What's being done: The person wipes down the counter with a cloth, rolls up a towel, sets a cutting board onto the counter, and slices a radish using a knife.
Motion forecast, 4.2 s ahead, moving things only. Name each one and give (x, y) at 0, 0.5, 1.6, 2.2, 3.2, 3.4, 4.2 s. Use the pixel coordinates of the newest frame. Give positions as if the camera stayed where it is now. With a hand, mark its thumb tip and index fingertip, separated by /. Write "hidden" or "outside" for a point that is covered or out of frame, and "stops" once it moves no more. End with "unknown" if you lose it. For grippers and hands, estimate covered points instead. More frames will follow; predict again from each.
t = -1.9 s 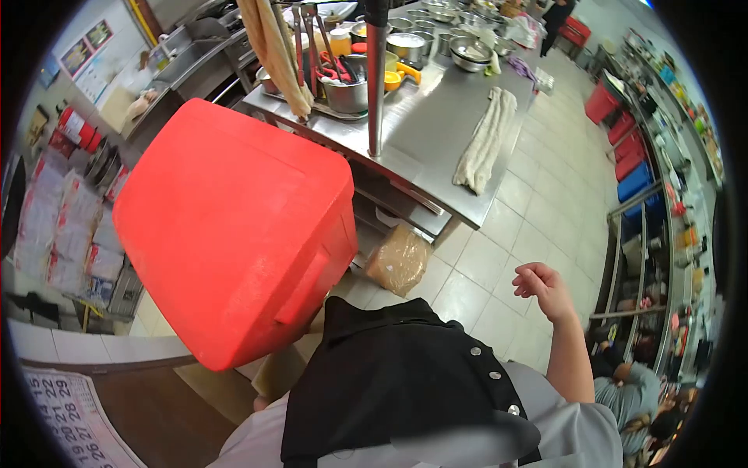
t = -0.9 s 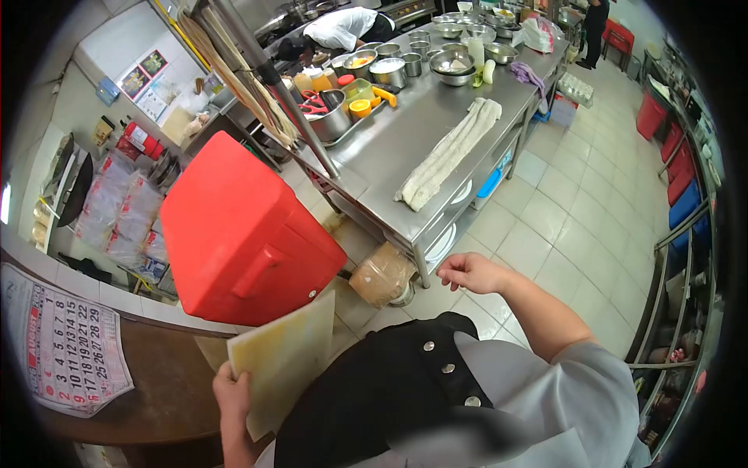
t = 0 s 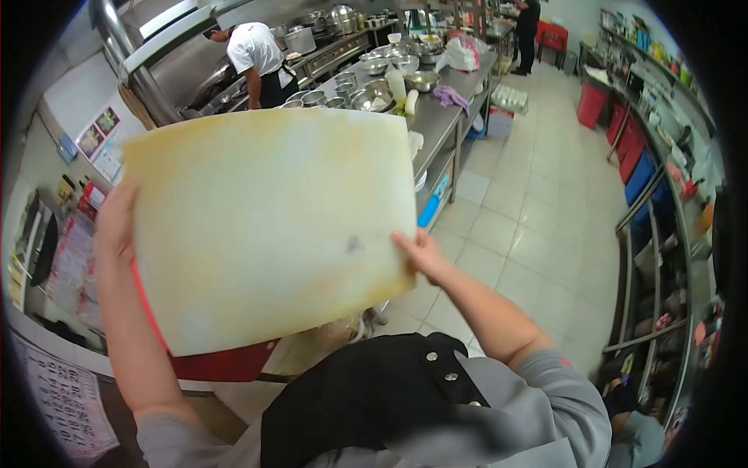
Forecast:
stained white cutting board: (275, 228) (351, 202) (342, 179) (342, 179) (350, 183) (347, 179) (352, 176)
left hand: (134, 180)/(145, 174) (278, 208)/(282, 204) (298, 209)/(281, 221) (307, 230)/(289, 238) (338, 242)/(340, 258) (333, 229)/(334, 245) (332, 233)/(333, 252)
right hand: (392, 236)/(394, 232) (449, 159)/(460, 171) (382, 135)/(380, 129) (386, 131)/(384, 125) (403, 137)/(413, 138) stops

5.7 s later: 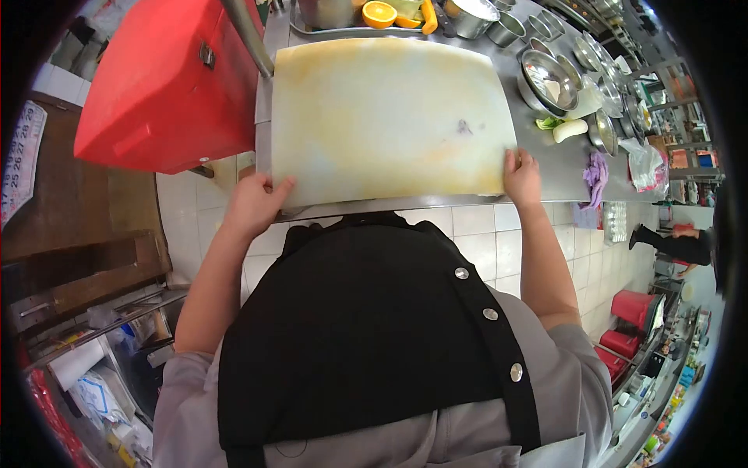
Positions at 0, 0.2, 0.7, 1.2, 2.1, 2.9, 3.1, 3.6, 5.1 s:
stained white cutting board: (392, 121) (390, 121) (390, 124) (389, 131) (388, 134) (390, 138) (389, 136) (389, 134) (382, 125)
left hand: (289, 181)/(271, 196) (283, 180)/(263, 201) (294, 190)/(275, 206) (291, 194)/(271, 205) (376, 48)/(365, 32) (371, 37)/(357, 27) (373, 37)/(357, 27) (374, 43)/(354, 38) (343, 184)/(329, 143)
right hand: (508, 153)/(519, 151) (505, 152)/(515, 149) (507, 153)/(516, 153) (509, 162)/(517, 158) (532, 157)/(528, 163) (532, 156)/(532, 163) (533, 155)/(533, 162) (532, 157)/(533, 162) (468, 62)/(476, 58)

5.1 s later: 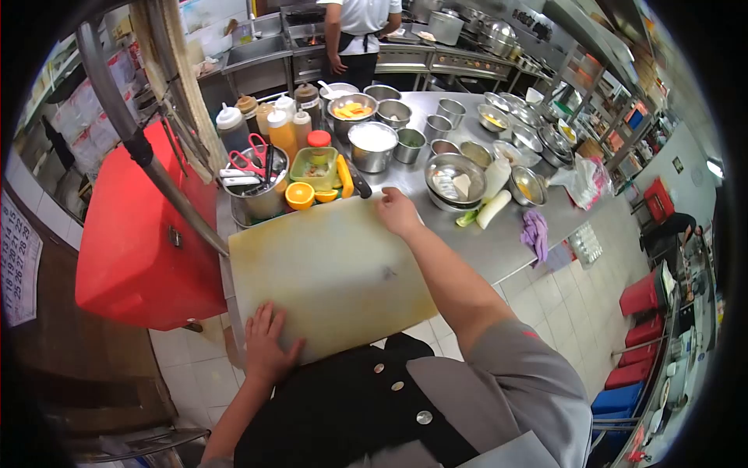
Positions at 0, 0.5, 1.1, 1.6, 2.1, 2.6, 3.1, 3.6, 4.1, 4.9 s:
black-handled chef's knife: (355, 177) (364, 171) (422, 283) (373, 279) (373, 279) (373, 279) (393, 268) (380, 290) (364, 299) (357, 293)
peeled white radish: (494, 208) (494, 208) (494, 208) (494, 208) (498, 217) (359, 303) (297, 298) stops
left hand: (300, 341)/(282, 312) (299, 340)/(282, 312) (295, 339)/(280, 313) (289, 337)/(277, 313) (287, 337)/(278, 315) (356, 282)/(353, 274) (314, 307)/(305, 283) (317, 291)/(311, 271) stops
right hand: (377, 202)/(385, 192) (370, 188)/(376, 187) (462, 326)/(460, 314) (472, 232)/(479, 226) (492, 216)/(490, 225) (400, 326)/(394, 304) (433, 298)/(429, 289) (420, 335)/(422, 326) (412, 341)/(418, 333) (403, 336)/(407, 328)

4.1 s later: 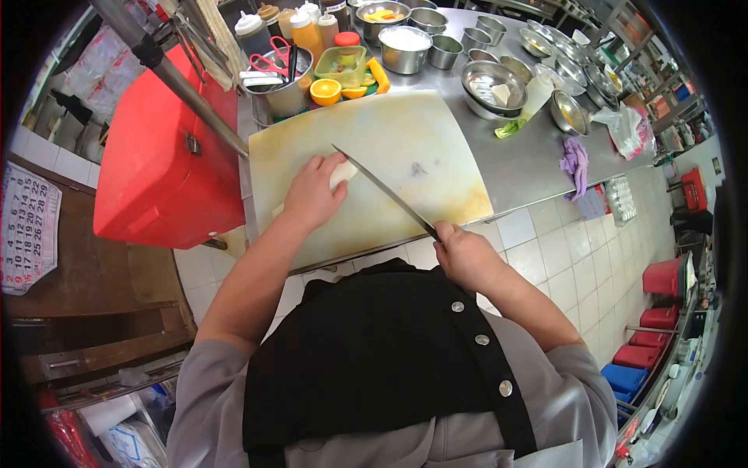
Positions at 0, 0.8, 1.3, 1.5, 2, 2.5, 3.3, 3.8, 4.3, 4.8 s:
black-handled chef's knife: (389, 194) (382, 187) (385, 196) (378, 198) (383, 199) (379, 203) (380, 209) (377, 205) stops
peeled white radish: (318, 187) (316, 190) (315, 193) (316, 191) (313, 195) (311, 195) (309, 199) (306, 203) stops
left hand: (341, 185)/(339, 160) (341, 185)/(338, 163) (342, 185)/(338, 164) (342, 186)/(339, 164) (332, 189)/(330, 169) (331, 190)/(328, 168) (329, 194)/(327, 173) (324, 195)/(320, 178) (327, 198)/(326, 176) (321, 199)/(317, 181)
right hand: (439, 245)/(445, 236) (429, 237)/(434, 229) (438, 247)/(443, 240) (423, 244)/(425, 237) (437, 250)/(443, 243) (420, 245)/(424, 236) (422, 248)/(428, 241) (434, 253)/(439, 242) (418, 249)/(424, 241) (429, 254)/(435, 245)

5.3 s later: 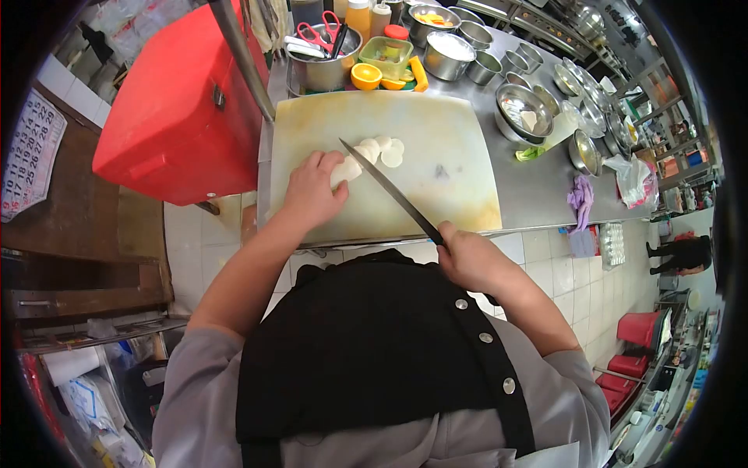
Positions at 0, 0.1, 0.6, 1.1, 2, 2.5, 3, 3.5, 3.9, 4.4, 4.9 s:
black-handled chef's knife: (396, 194) (394, 197) (391, 205) (392, 200) (385, 201) (389, 193) (385, 203) (380, 196) (382, 203) (382, 201) (375, 209)
peeled white radish: (324, 184) (323, 185) (322, 186) (318, 190) (315, 194) (309, 197) stops
left hand: (341, 182)/(339, 161) (342, 182)/(342, 161) (343, 184)/(343, 160) (338, 184)/(336, 164) (335, 188)/(333, 167) (330, 196)/(330, 169) stops
right hand: (441, 250)/(446, 240) (443, 252)/(448, 241) (432, 247)/(434, 242) (443, 252)/(447, 241) (437, 251)/(442, 242) (437, 248)/(441, 239) (444, 251)/(448, 244) (433, 246)/(436, 236) (441, 248)/(442, 239) (437, 250)/(440, 240) (423, 244)/(425, 236)

